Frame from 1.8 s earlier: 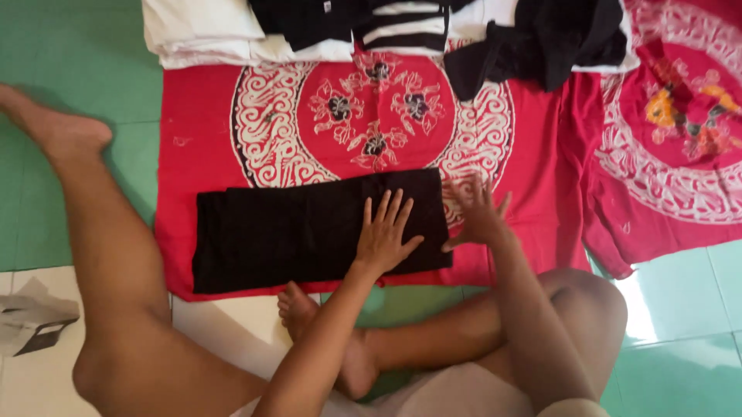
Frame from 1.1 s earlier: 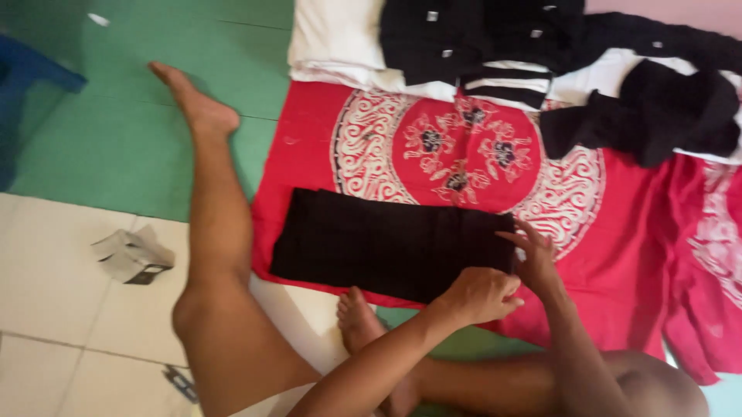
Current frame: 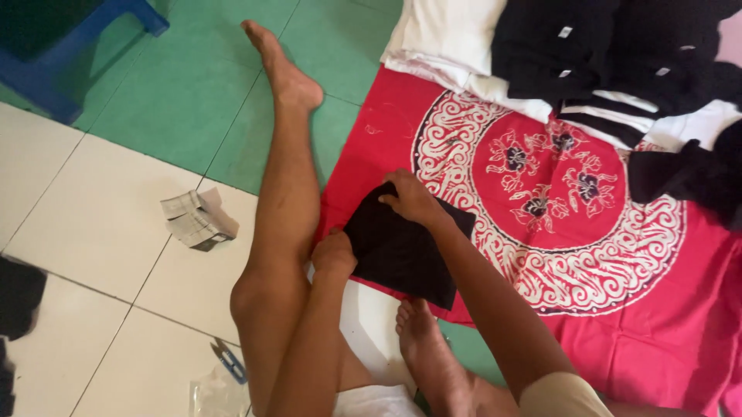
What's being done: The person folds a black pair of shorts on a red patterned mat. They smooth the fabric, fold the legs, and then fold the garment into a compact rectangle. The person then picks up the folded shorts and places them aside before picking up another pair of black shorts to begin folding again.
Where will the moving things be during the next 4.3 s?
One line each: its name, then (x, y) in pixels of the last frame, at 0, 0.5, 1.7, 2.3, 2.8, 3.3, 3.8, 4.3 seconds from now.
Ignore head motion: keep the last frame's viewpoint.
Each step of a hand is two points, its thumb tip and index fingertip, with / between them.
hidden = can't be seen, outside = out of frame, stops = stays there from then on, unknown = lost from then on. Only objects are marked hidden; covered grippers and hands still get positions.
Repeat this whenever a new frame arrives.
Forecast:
folded black garment with white tag: (406, 247) (484, 212) (474, 238) (482, 241) (520, 203) (562, 20) (561, 9) (561, 9)
left hand: (344, 258)/(336, 244) (424, 211)/(423, 192) (456, 259)/(445, 252) (457, 266)/(464, 251) (440, 256)/(428, 213) (269, 24)/(261, 44) (308, 8)/(287, 51) (272, 67)/(288, 86)
right hand: (382, 200)/(384, 184) (539, 202)/(548, 176) (524, 280)/(516, 280) (515, 251)/(503, 247) (557, 202)/(537, 195) (600, 79)/(570, 79) (592, 291)/(640, 277) (618, 339)/(643, 312)

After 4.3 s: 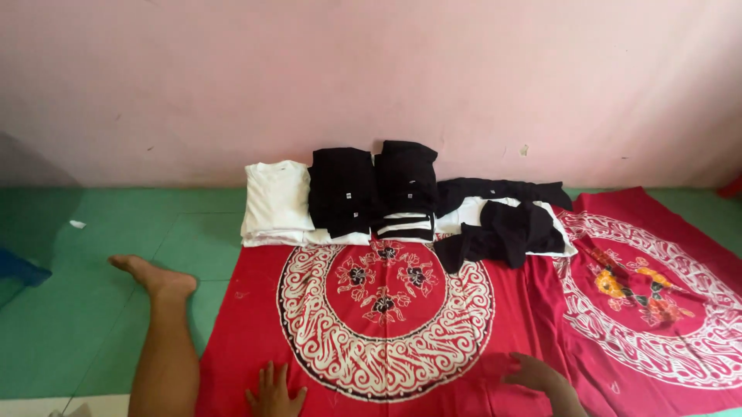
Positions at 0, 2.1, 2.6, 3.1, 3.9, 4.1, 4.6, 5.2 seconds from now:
black garment with small gold logo: (478, 243) (478, 243) (478, 243) (492, 245) (435, 272) (429, 294) (431, 290) (428, 287)
crumpled black garment: (522, 227) (522, 227) (522, 227) (522, 227) (479, 243) (488, 252) stops
right hand: (499, 383)/(508, 351) (452, 289)/(462, 261) (454, 269)/(459, 258) (473, 273)/(480, 259) (407, 320)/(407, 314) (448, 331)/(440, 308) (430, 292)/(436, 291) (393, 324)/(401, 306)

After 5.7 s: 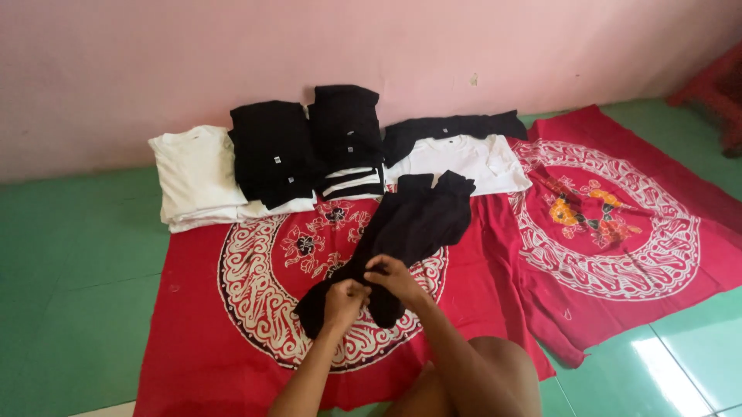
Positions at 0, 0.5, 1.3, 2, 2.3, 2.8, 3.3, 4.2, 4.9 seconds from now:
black garment with small gold logo: (380, 257) (369, 236) (326, 248) (321, 250) (324, 247) (312, 258) (307, 296) (288, 296) (286, 296)
crumpled black garment: (444, 205) (444, 205) (467, 232) (481, 213) (474, 211) stops
left hand: (368, 289)/(369, 292) (227, 240)/(229, 248) (232, 329)/(230, 325) (238, 324)/(233, 321) (239, 327)/(233, 323) (176, 303)/(180, 295) (249, 320)/(216, 303) (294, 311)/(299, 311) (269, 312)/(263, 312)
right hand: (365, 275)/(367, 265) (538, 218)/(540, 222) (434, 257)/(449, 228) (444, 228)/(471, 215) (405, 246)/(407, 230) (456, 213)/(466, 206) (393, 249)/(391, 237) (339, 304)/(338, 292) (364, 270)/(362, 265)

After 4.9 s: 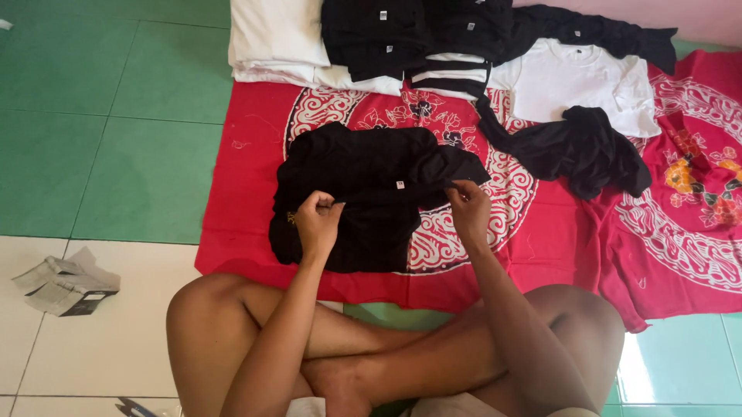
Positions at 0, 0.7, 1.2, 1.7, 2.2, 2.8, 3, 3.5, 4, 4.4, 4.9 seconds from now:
black garment with small gold logo: (362, 195) (356, 197) (357, 198) (359, 197) (358, 195) (361, 197) (352, 195) (348, 194) (341, 197) (348, 202) (323, 197)
left hand: (338, 206)/(333, 204) (316, 211)/(321, 202) (320, 216)/(304, 217) (315, 237)/(315, 228) (276, 200)/(276, 190) (317, 203)/(302, 209) (363, 237)/(362, 204) (359, 212)/(365, 224) (356, 176)/(371, 173) (332, 172)/(335, 196) (234, 172)/(240, 186)
right hand: (450, 188)/(449, 182) (456, 181)/(462, 179) (435, 207)/(443, 192) (457, 192)/(461, 187) (540, 180)/(540, 178) (464, 182)/(470, 181) (410, 204)/(414, 196) (377, 248)/(372, 240) (358, 260)/(372, 219) (396, 231)/(429, 203) (385, 250)/(391, 222)

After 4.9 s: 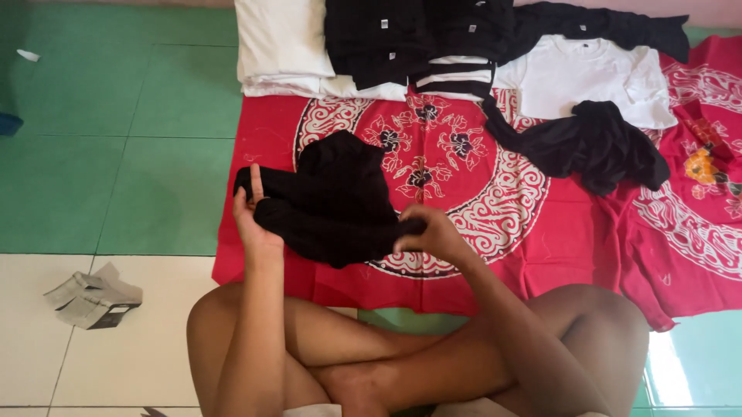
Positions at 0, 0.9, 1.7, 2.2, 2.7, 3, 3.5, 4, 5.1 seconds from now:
black garment with small gold logo: (330, 203) (385, 170) (386, 202) (393, 179) (397, 188) (392, 188) (392, 225) (395, 229) (392, 203)
left hand: (244, 181)/(249, 194) (214, 166)/(222, 143) (257, 182)/(259, 187) (260, 169)/(276, 165) (261, 161)/(275, 158) (243, 160)/(278, 162) (283, 193)/(257, 162) (291, 170)/(285, 164) (269, 184)/(256, 192)
right hand: (394, 253)/(399, 225) (580, 134)/(566, 113) (540, 228)/(533, 230) (577, 132)/(582, 128) (532, 202)/(523, 185) (557, 226)/(548, 211) (490, 205)/(493, 185) (497, 170)/(494, 168) (502, 158)/(510, 150)

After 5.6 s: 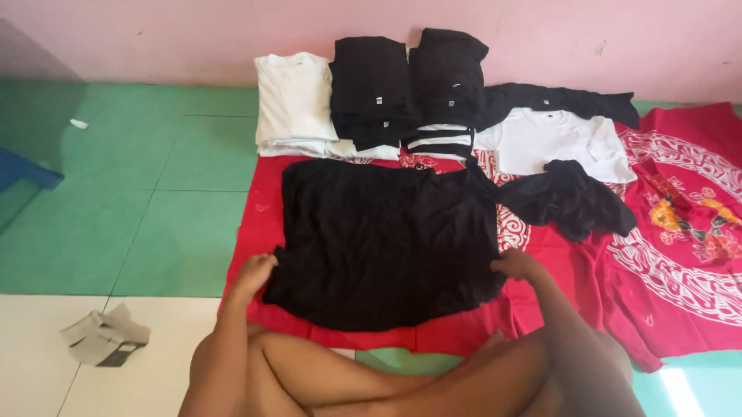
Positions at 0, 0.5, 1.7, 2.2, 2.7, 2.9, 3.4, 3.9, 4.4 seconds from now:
left hand: (278, 259)/(278, 261) (298, 296)/(268, 290) (257, 327)/(243, 311) (249, 279)/(255, 270) (261, 285)/(232, 283) (263, 261)/(246, 277) (250, 261)/(241, 266) (261, 307)/(252, 311) (258, 279)/(250, 274)
right hand: (486, 265)/(497, 268) (520, 291)/(523, 294) (475, 289)/(469, 271) (538, 309)/(541, 308) (542, 315)/(541, 311) (539, 316)/(535, 311) (537, 316)/(532, 310) (534, 307)/(531, 308) (517, 238)/(514, 240)

